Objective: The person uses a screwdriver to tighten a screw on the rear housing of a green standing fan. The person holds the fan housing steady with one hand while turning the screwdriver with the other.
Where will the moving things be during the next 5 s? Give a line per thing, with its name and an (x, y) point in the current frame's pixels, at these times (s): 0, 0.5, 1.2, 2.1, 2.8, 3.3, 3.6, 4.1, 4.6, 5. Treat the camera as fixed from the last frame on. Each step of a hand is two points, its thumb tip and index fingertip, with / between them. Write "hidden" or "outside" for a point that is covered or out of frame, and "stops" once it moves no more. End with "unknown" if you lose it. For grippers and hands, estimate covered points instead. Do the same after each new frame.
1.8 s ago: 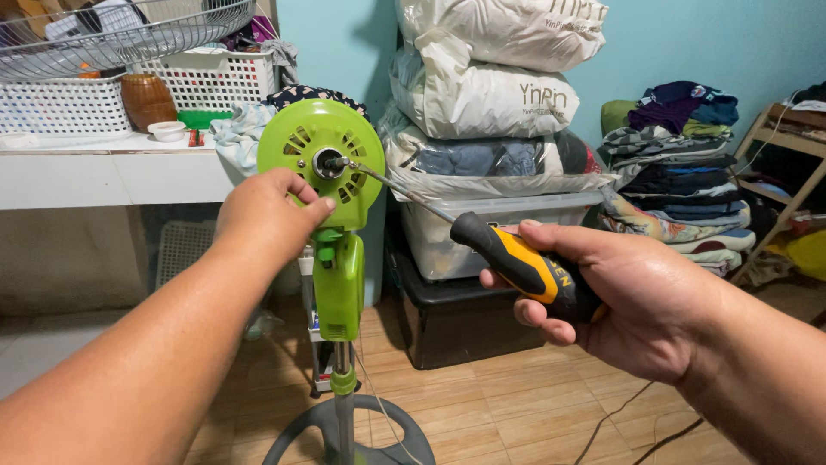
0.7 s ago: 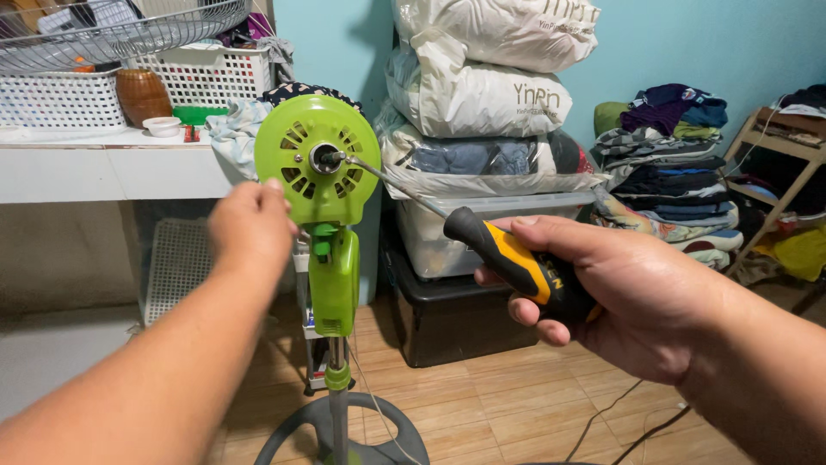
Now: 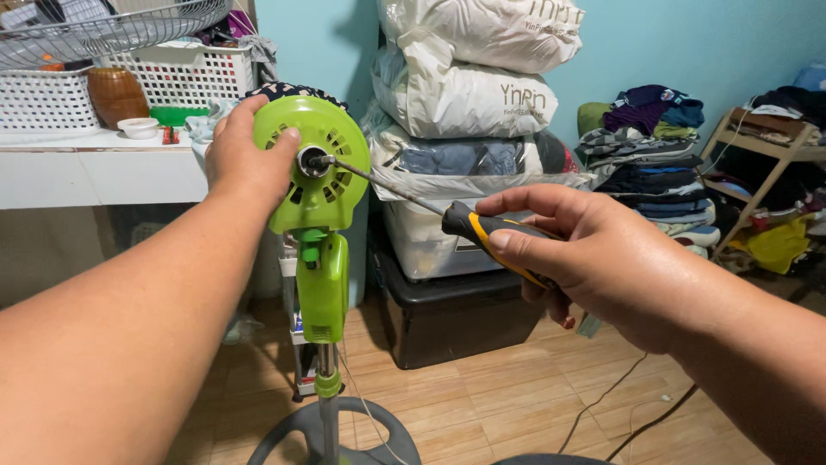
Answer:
black and yellow screwdriver: (478, 227) (480, 215) (494, 177) (486, 199) (446, 200) (442, 222) (444, 223) (437, 218) (428, 228) (413, 219)
left hand: (293, 137)/(260, 99) (291, 147)/(255, 105) (291, 152)/(254, 112) (295, 151)/(259, 111) (267, 141)/(266, 109) (269, 142)/(269, 109) (269, 142)/(266, 110) (276, 150)/(273, 119) stops
right hand: (494, 240)/(482, 223) (490, 249)/(482, 212) (507, 193)/(488, 170) (513, 183)/(487, 191) (469, 197)/(460, 188) (482, 194)/(428, 197) (484, 191)/(435, 198) (458, 207)/(449, 206) (446, 193)/(433, 235) (438, 229)/(418, 196)

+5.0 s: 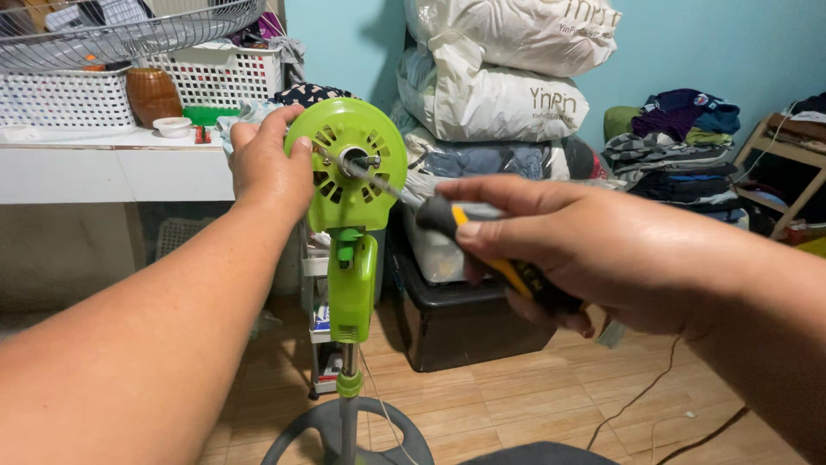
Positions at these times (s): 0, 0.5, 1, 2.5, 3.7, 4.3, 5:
black and yellow screwdriver: (452, 222) (520, 224) (517, 207) (512, 214) (531, 193) (522, 194) (533, 193)
left hand: (306, 146)/(301, 114) (339, 124)/(342, 97) (332, 122)/(327, 93) (331, 133)/(327, 100) stops
right hand: (480, 234)/(455, 199) (539, 235)/(524, 216) (522, 227)/(505, 198) (511, 227)/(499, 195) (556, 228)/(528, 189) (553, 231)/(533, 190) (566, 218)/(539, 185)

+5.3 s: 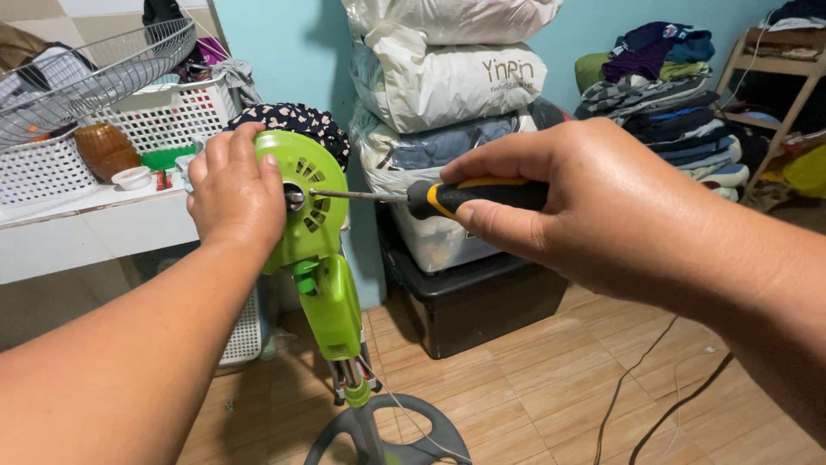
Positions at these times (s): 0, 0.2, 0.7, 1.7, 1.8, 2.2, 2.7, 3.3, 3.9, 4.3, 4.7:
black and yellow screwdriver: (441, 199) (440, 198) (460, 202) (469, 241) (468, 239) (458, 249) (462, 235) (455, 237) (471, 240) (458, 243) (450, 242)
right hand: (438, 216)/(432, 176) (476, 221)/(475, 188) (486, 173)/(476, 201) (484, 229)/(483, 241) (484, 232)/(479, 241) (474, 243)/(470, 252) (479, 225)/(472, 237) (480, 220)/(466, 232) (504, 245)/(486, 237) (487, 248)/(471, 236) (463, 262)/(454, 226)

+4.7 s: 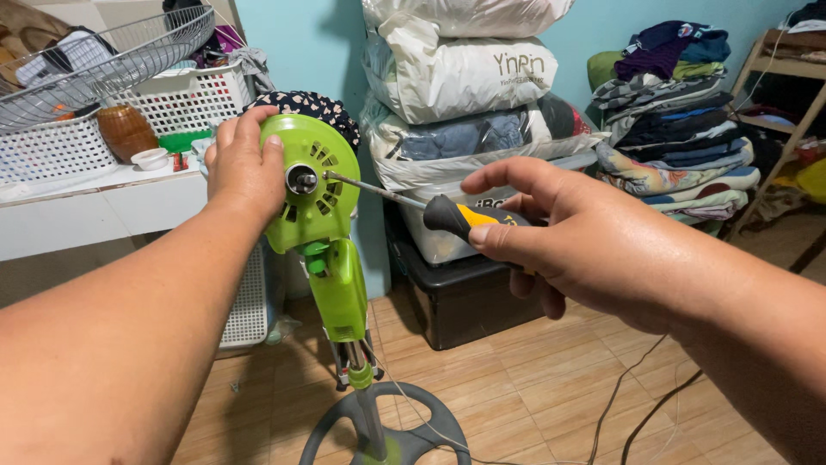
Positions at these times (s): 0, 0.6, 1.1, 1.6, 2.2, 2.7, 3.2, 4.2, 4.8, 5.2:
black and yellow screwdriver: (460, 220) (441, 229) (454, 223) (479, 220) (471, 205) (466, 183) (450, 177) (455, 172) (442, 171) (450, 156)
left hand: (275, 143)/(276, 116) (282, 147)/(280, 118) (280, 144)/(278, 116) (280, 143)/(278, 116) (279, 145)/(277, 117) (280, 148)/(278, 120) (282, 147)/(279, 118) (283, 146)/(280, 117) (284, 148)/(281, 117) (289, 154)/(278, 111)
right hand: (472, 238)/(463, 205) (451, 251)/(444, 225) (476, 197)/(440, 214) (495, 246)/(478, 212) (475, 230)/(464, 194) (480, 220)/(459, 174) (452, 201)/(431, 162) (490, 205)/(464, 168) (466, 208)/(442, 158) (479, 192)/(460, 146)

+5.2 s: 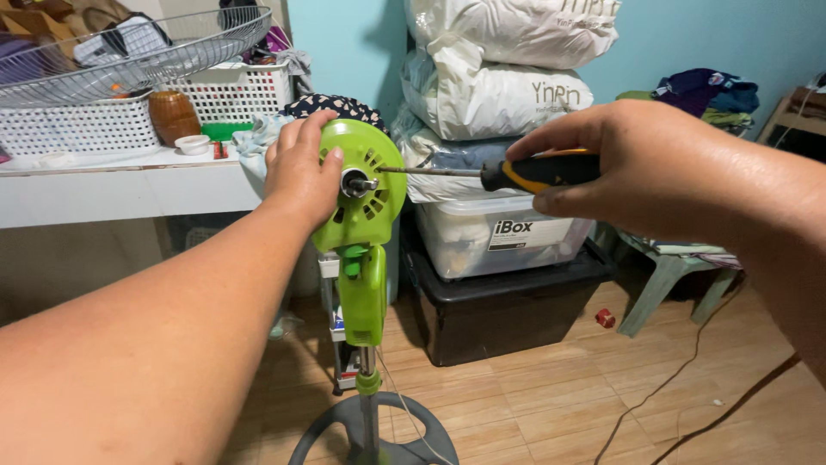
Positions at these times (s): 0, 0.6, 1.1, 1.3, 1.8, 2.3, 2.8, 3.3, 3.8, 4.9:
black and yellow screwdriver: (514, 174) (517, 169) (516, 178) (538, 156) (527, 180) (522, 179) (507, 176) (513, 175) (535, 158) (532, 166)
right hand: (542, 212)/(521, 165) (548, 204)/(528, 157) (545, 206)/(533, 169) (578, 167)/(564, 136) (569, 183)/(554, 162) (563, 169)/(553, 150) (555, 189)/(540, 149) (559, 171)/(548, 153) (602, 151)/(586, 134) (582, 165)/(574, 140)

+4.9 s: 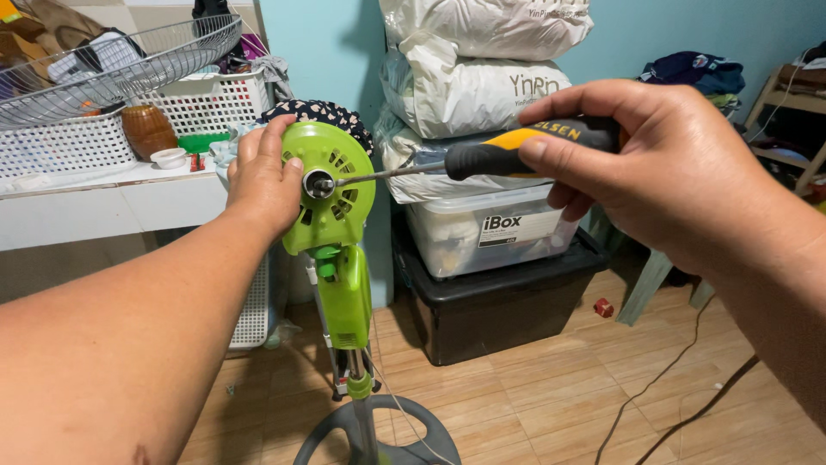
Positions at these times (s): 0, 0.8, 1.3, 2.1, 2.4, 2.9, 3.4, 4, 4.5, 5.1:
black and yellow screwdriver: (483, 159) (488, 153) (484, 155) (483, 158) (482, 158) (498, 149) (513, 179) (490, 172) (493, 215) (490, 204)
right hand: (528, 155)/(524, 130) (534, 139)/(534, 119) (525, 145)/(525, 122) (523, 147)/(525, 128) (522, 143)/(524, 125) (554, 117)/(559, 115) (574, 141)/(573, 162) (507, 192)/(542, 142) (517, 192)/(533, 247) (500, 232)/(515, 184)

